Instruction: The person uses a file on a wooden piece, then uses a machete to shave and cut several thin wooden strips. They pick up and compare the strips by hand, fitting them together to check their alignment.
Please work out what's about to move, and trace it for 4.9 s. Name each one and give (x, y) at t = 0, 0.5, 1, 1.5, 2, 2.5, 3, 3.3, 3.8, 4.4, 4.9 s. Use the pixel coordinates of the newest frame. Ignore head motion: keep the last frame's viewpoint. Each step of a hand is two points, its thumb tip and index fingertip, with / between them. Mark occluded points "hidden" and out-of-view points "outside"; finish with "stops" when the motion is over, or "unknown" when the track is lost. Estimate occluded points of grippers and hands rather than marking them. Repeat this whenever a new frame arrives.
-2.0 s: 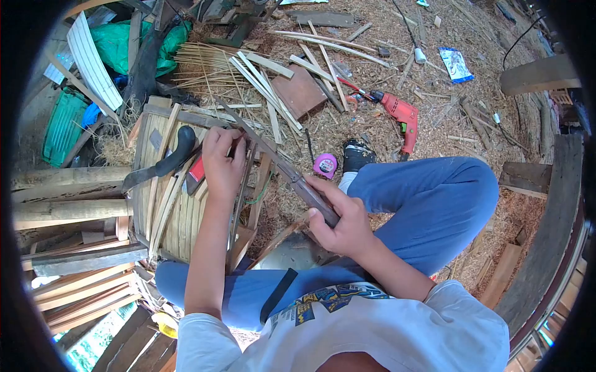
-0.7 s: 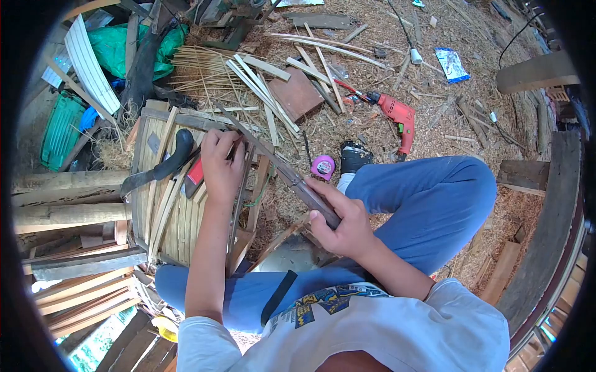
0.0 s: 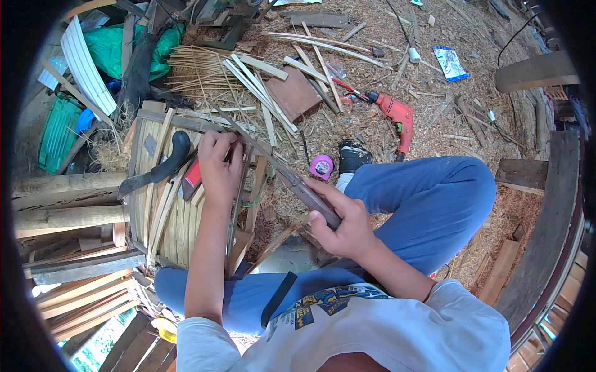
hand saw with brown wooden handle: (281, 167) (276, 167) (276, 167) (270, 162) (277, 167) (271, 162) (279, 169) (273, 165) (271, 162) (278, 166) (257, 147)
right hand: (315, 214)/(311, 179) (308, 218)/(306, 179) (309, 217)/(307, 180) (305, 214)/(302, 176) (308, 216)/(305, 179) (306, 214)/(302, 179) (313, 217)/(309, 181) (304, 215)/(304, 178) (305, 214)/(304, 177) (308, 214)/(307, 178) (289, 193)/(286, 160)

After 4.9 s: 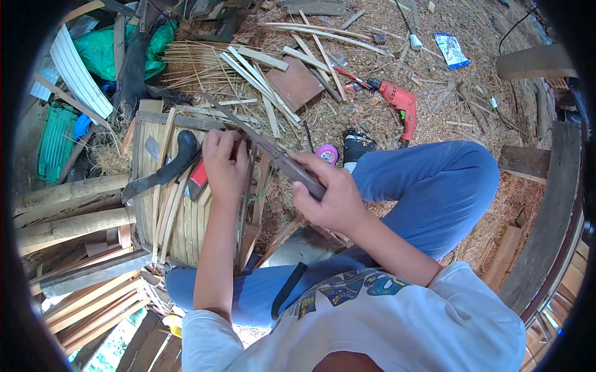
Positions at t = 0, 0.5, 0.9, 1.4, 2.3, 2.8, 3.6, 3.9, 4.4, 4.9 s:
hand saw with brown wooden handle: (265, 145) (293, 165) (284, 156) (275, 152) (274, 147) (300, 165) (275, 146) (283, 151) (303, 134) (296, 142)
left hand: (242, 143)/(239, 139) (245, 142)/(241, 138) (245, 144)/(244, 139) (244, 144)/(242, 141) (245, 143)/(243, 140) (245, 142)/(245, 137) (245, 141)/(244, 137) (244, 139)/(244, 134) (242, 135)/(239, 128) (241, 136)/(241, 125)
right hand: (301, 190)/(296, 156) (330, 211)/(324, 177) (316, 198)/(310, 162) (315, 196)/(306, 163) (307, 186)/(299, 156) (331, 210)/(327, 177) (313, 193)/(307, 161) (320, 197)/(316, 162) (323, 169)/(320, 142) (323, 180)/(320, 149)

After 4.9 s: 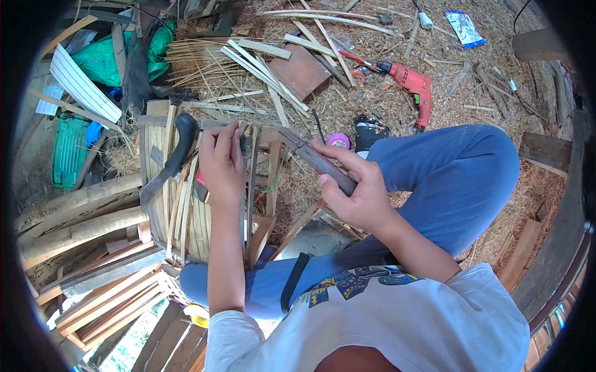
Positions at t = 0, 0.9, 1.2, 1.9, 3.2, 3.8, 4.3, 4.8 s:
hand saw with brown wooden handle: (289, 139) (274, 149) (274, 153) (271, 148) (270, 145) (265, 140) (271, 142) (263, 138)
short thin wooden strip: (240, 129) (236, 139) (236, 139) (230, 143) (232, 143) stops
left hand: (236, 135)/(235, 124) (240, 137)/(236, 136) stops
right hand: (319, 179)/(316, 145) (315, 199)/(308, 159) (316, 199)/(307, 161) (312, 196)/(304, 158) (314, 192)/(305, 155) (312, 190)/(302, 153) (315, 190)/(307, 152) (309, 186)/(298, 149)

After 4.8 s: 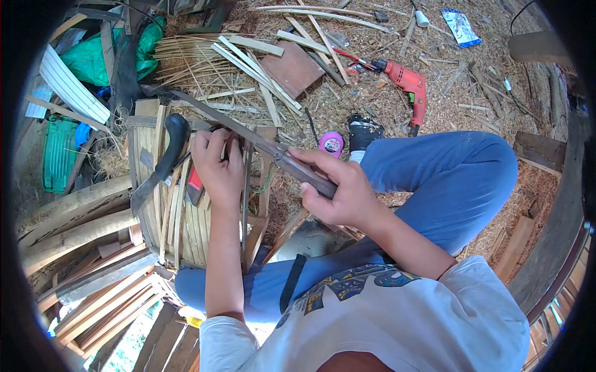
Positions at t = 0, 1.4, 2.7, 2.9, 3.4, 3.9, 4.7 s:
hand saw with brown wooden handle: (259, 142) (262, 144) (270, 148) (272, 148) (275, 142) (286, 152) (305, 98)
short thin wooden strip: (228, 144) (223, 142) (226, 140) (225, 143) (223, 127) (226, 129) (136, 229)
left hand: (234, 140)/(231, 136) (229, 137)/(225, 132) (230, 136)/(225, 134) (232, 137)/(227, 135) (227, 131)/(222, 131) (231, 131)/(226, 131) (138, 235)/(133, 229)
right hand: (307, 192)/(296, 153) (311, 194)/(303, 156) (320, 196)/(310, 159) (324, 196)/(314, 161) (323, 190)/(314, 154) (339, 191)/(326, 158) (314, 133)/(307, 109)

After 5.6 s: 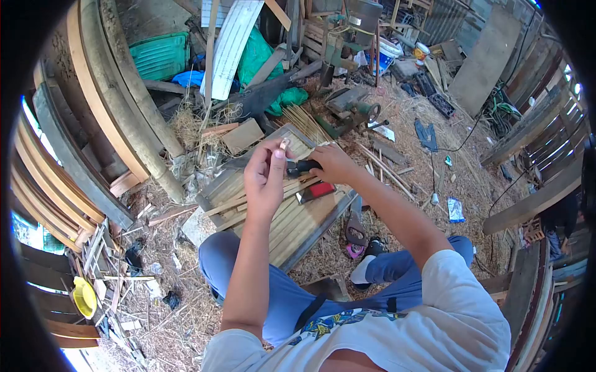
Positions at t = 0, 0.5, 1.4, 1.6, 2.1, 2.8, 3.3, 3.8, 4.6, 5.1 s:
machete with black handle: (287, 168) (337, 106) (329, 75) (312, 94) (284, 144) (273, 185) (290, 185) (395, 87) (288, 192) (286, 195)
short thin wooden strip: (283, 146) (282, 176) (291, 165) (287, 161) (300, 162) hidden hidden (282, 163) (315, 176) (315, 179)
left hand: (278, 149)/(286, 142) (289, 170)/(283, 180) (291, 164)/(292, 170) (288, 157)/(292, 168) (302, 165)/(306, 174) (312, 180)/(313, 183) (312, 182)/(313, 184) (285, 165)/(289, 172) (310, 185)/(315, 191) (311, 187)/(317, 189)
right hand: (313, 172)/(312, 162) (376, 145)/(376, 147) (351, 130)/(350, 136) (342, 144)/(344, 145) (343, 175)/(351, 168) (340, 188)/(348, 176) (349, 177)/(354, 169) (395, 137)/(396, 142) (350, 199)/(362, 183) (345, 202)/(359, 185)

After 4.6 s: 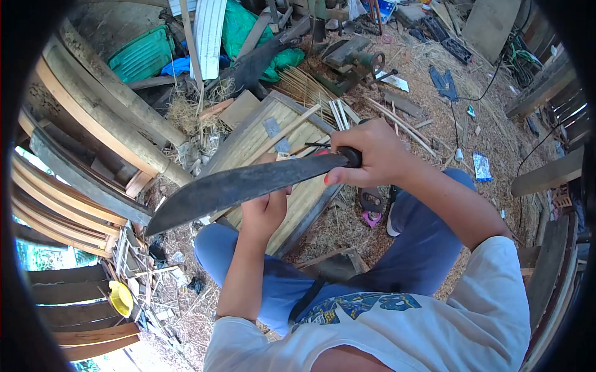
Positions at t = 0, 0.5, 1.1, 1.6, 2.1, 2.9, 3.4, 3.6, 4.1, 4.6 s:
machete with black handle: (256, 180) (255, 183) (257, 183) (333, 73) (294, 87) (301, 100) (290, 134) (282, 137) (261, 141) (261, 141)
short thin wooden strip: (282, 158) (284, 161) (264, 157) (245, 154) (250, 153) (247, 155) (252, 162) (254, 154) (265, 148) (282, 152)
left hand: (277, 170)/(284, 177) (280, 172)/(288, 173) (280, 174)/(286, 169) (243, 152)/(256, 157) (246, 151)/(262, 164) (246, 152)/(260, 175) (244, 154)/(258, 173) (248, 152)/(263, 161) (264, 153)/(267, 152) (281, 157)/(278, 155)
right hand: (323, 185)/(347, 157) (320, 188)/(343, 160) (320, 186)/(342, 161) (359, 101)/(371, 119) (343, 114)/(364, 130) (347, 126)/(367, 136) (320, 147)/(333, 137) (309, 147)/(317, 134) (279, 140)/(277, 131) (292, 149)/(292, 143)

